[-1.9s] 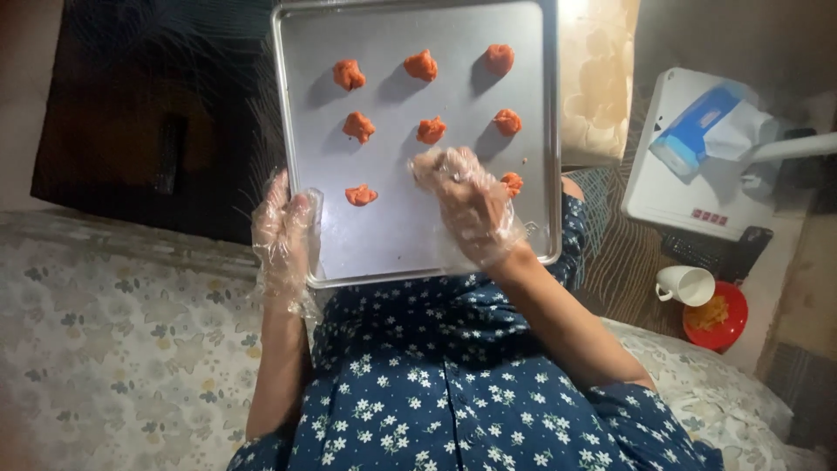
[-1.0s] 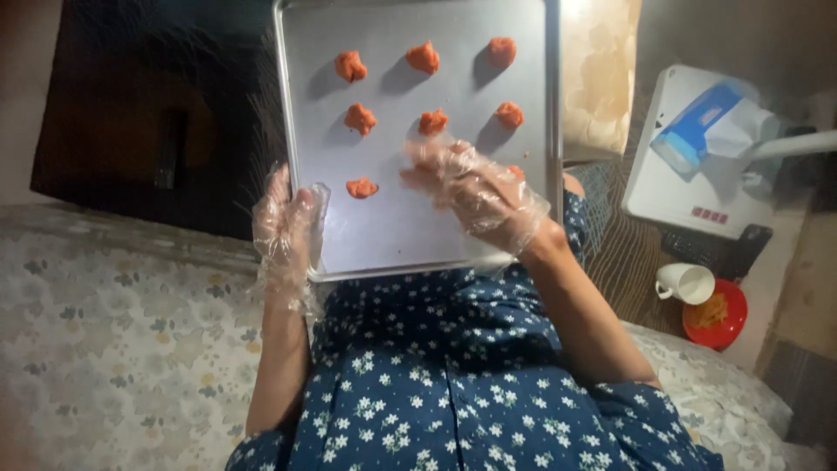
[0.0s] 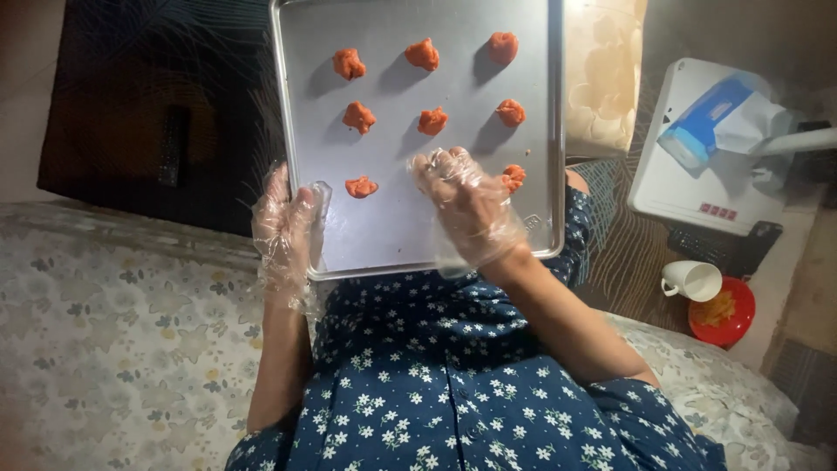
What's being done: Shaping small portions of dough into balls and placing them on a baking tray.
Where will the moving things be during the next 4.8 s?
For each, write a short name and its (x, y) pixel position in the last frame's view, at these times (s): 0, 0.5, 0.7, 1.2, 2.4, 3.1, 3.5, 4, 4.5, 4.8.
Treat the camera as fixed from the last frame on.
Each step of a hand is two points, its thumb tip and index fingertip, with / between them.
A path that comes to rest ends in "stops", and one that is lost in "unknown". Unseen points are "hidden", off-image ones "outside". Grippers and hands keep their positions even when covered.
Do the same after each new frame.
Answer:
right hand: (435, 187)/(419, 175) (453, 173)/(434, 163) (447, 167)/(431, 171) (434, 167)/(432, 178) (425, 166)/(429, 174) (419, 177)/(417, 157) (416, 176)/(406, 155) (453, 173)/(447, 171) (441, 168)/(434, 180) (426, 160)/(419, 155)

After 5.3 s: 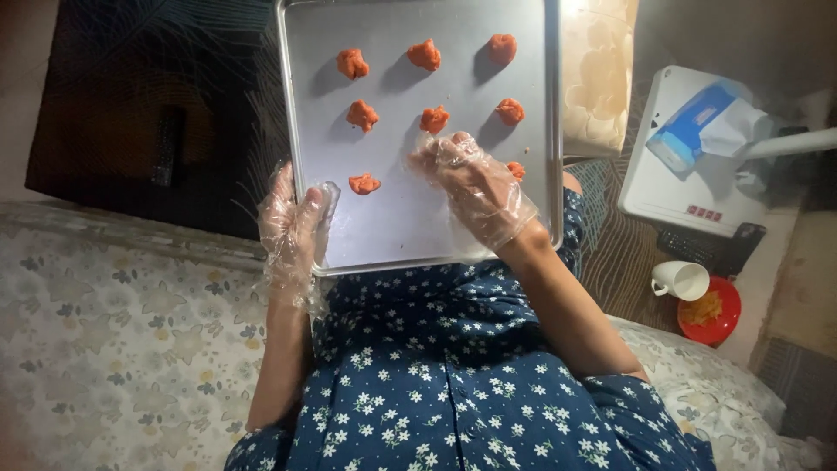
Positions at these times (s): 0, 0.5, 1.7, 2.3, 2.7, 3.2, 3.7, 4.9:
right hand: (435, 159)/(423, 153) (452, 164)/(435, 162) (424, 159)/(426, 157) (431, 178)/(408, 151) (456, 152)/(430, 140) (447, 146)/(425, 157) (451, 166)/(422, 156) (454, 152)/(448, 158)

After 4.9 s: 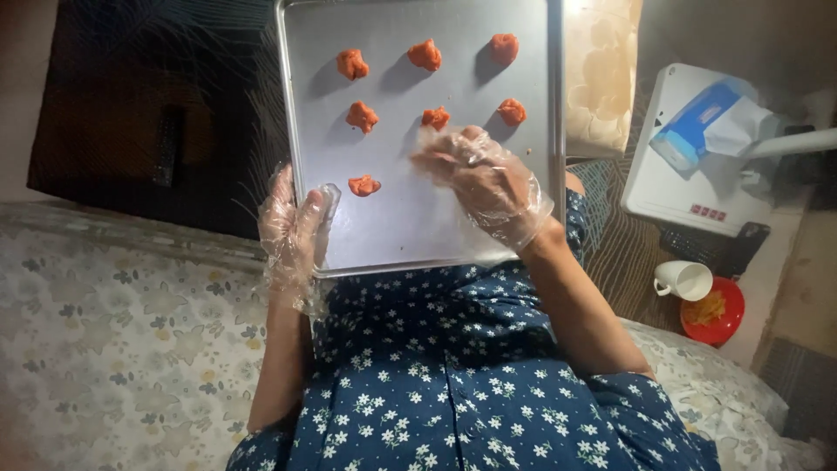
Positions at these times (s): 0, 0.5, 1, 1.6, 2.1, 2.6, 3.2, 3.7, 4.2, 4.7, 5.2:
right hand: (454, 154)/(448, 160) (449, 163)/(428, 163) (445, 167)/(439, 161) (435, 160)/(434, 169) (446, 174)/(433, 172) (434, 176)/(428, 184) (438, 163)/(423, 166) (464, 174)/(441, 162) (437, 165)/(442, 167) (435, 183)/(423, 176) (446, 177)/(427, 173)

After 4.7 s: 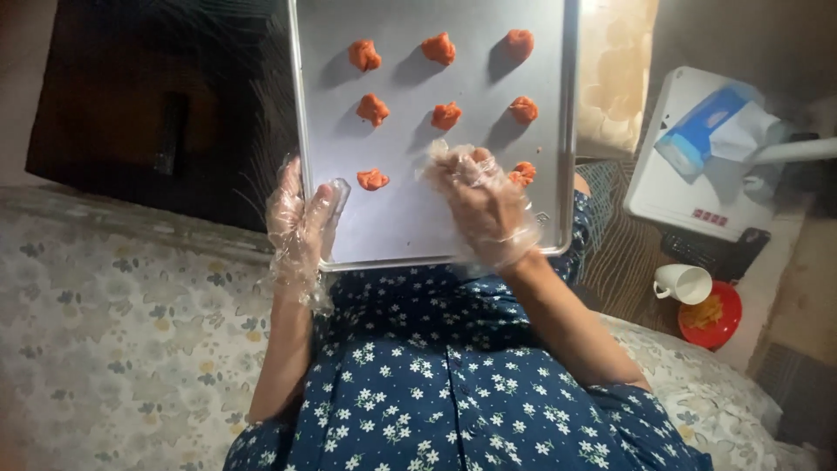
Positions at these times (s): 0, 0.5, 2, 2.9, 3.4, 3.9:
left hand: (334, 185)/(320, 159) (328, 179)/(319, 158) (323, 176)/(304, 155) (319, 178)/(304, 159) (318, 174)/(298, 155) (317, 174)/(299, 153)
right hand: (444, 181)/(433, 173) (455, 175)/(436, 170) (497, 159)/(488, 120) (488, 171)/(473, 166) (515, 177)/(500, 162) (531, 166)/(517, 155)

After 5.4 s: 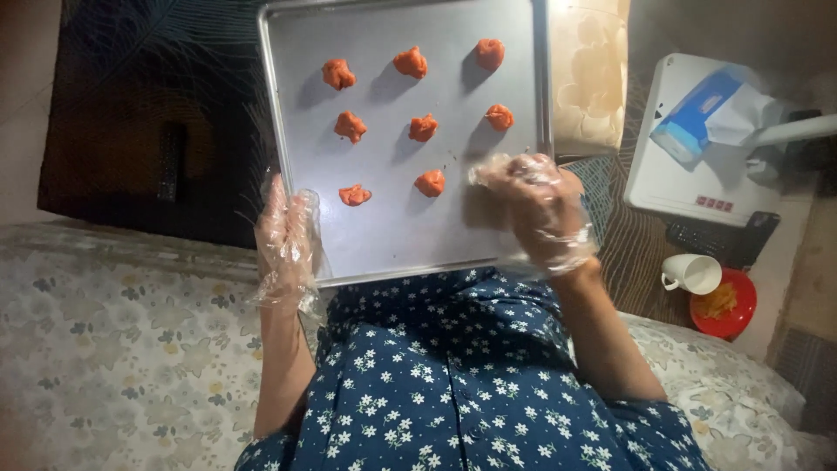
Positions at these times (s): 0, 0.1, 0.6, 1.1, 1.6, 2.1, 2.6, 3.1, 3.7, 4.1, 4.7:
right hand: (500, 185)/(487, 187) (505, 186)/(490, 188) (487, 168)/(488, 163) (496, 182)/(481, 172) (493, 182)/(476, 168) (504, 186)/(502, 174) (490, 178)/(474, 175) (518, 177)/(506, 170) (511, 175)/(489, 164) (528, 177)/(497, 165) (515, 181)/(495, 171)

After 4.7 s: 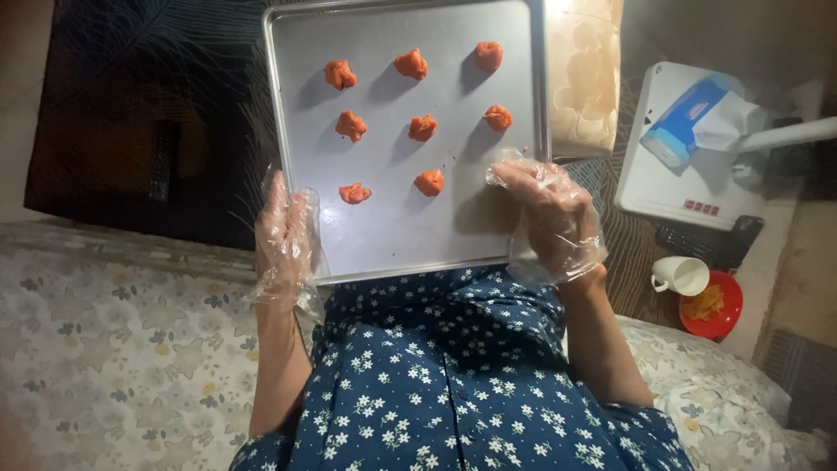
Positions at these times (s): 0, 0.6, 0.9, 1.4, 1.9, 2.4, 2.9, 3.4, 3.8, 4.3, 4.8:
right hand: (513, 180)/(494, 170) (503, 185)/(487, 173) (498, 176)/(476, 170) (500, 187)/(477, 167) (501, 188)/(479, 168) (505, 181)/(485, 160) (509, 179)/(490, 169) (508, 177)/(488, 169) (508, 187)/(503, 167) (502, 167)/(494, 155) (503, 169)/(489, 154)

